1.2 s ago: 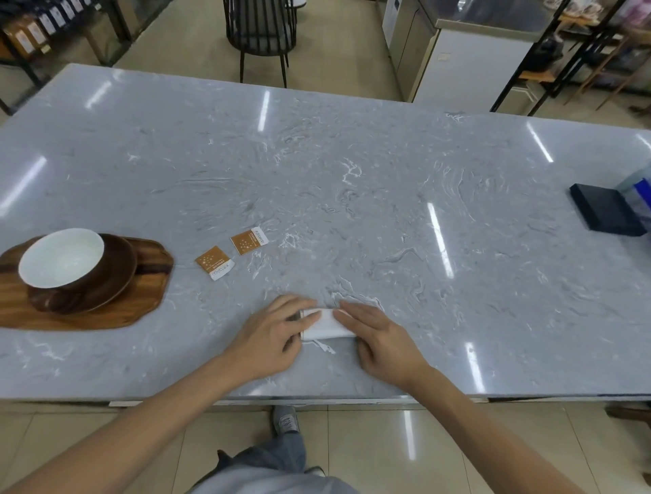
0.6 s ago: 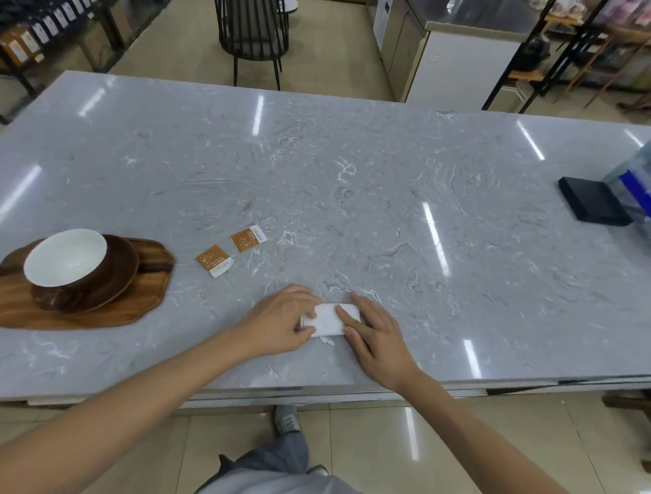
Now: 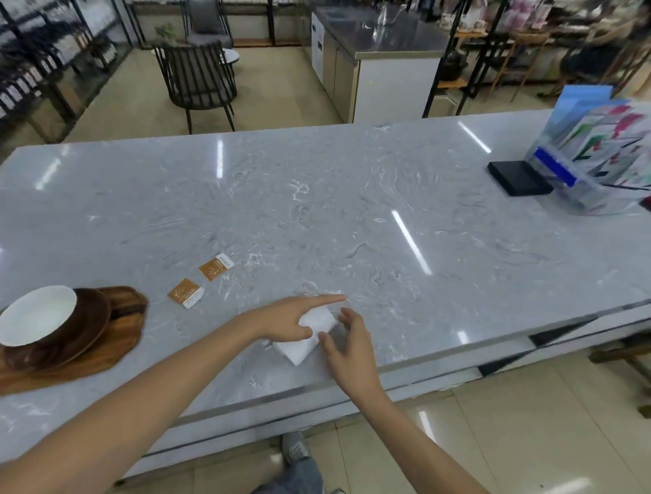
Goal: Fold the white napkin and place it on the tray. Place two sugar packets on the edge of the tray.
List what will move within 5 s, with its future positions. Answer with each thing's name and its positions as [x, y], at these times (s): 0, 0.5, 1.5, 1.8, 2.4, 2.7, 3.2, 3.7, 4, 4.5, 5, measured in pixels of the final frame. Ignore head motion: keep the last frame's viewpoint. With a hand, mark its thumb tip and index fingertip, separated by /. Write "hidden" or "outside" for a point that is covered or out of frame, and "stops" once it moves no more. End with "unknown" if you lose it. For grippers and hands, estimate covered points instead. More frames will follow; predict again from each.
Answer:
white folded napkin: [305, 335] [267, 338] [29, 386] outside outside outside outside outside stops
left hand: [307, 332]/[346, 296] [261, 329]/[261, 303] outside/[5, 371] outside outside outside outside/[16, 315] outside/[12, 307] outside/[12, 271] [143, 266]/[156, 256] [185, 296]/[196, 285]
right hand: [321, 334]/[340, 310] [289, 351]/[286, 344] [60, 376]/[46, 373] outside outside outside outside outside outside [176, 290]/[201, 280] [193, 298]/[196, 288]

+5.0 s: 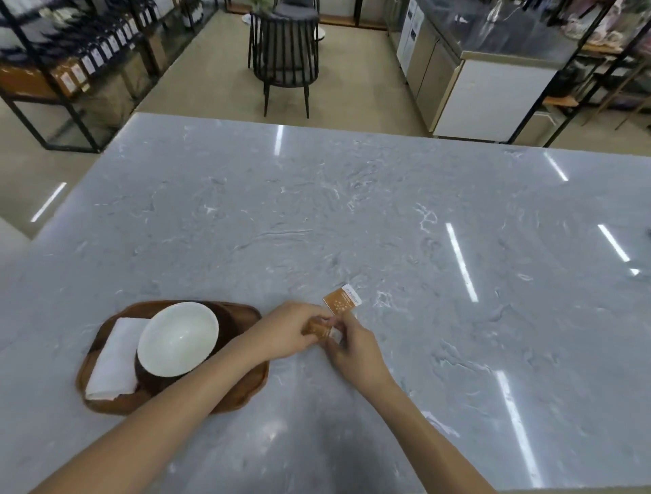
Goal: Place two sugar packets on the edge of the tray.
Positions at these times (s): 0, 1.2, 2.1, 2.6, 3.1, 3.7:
brown and white sugar packet: [323, 330] [303, 308] [266, 354] [254, 354] [249, 353] [249, 357]
brown and white sugar packet: [343, 299] [347, 295] [284, 356] [260, 356] [253, 355] [252, 360]
left hand: [319, 338]/[329, 324] [300, 314]/[305, 304] [274, 369]/[270, 346] [249, 398]/[246, 372] [246, 405]/[244, 379] [240, 389]/[244, 360]
right hand: [324, 339]/[328, 328] [347, 298]/[339, 296] [284, 345]/[278, 335] [265, 346]/[264, 339] [255, 344]/[255, 337] [267, 323]/[268, 314]

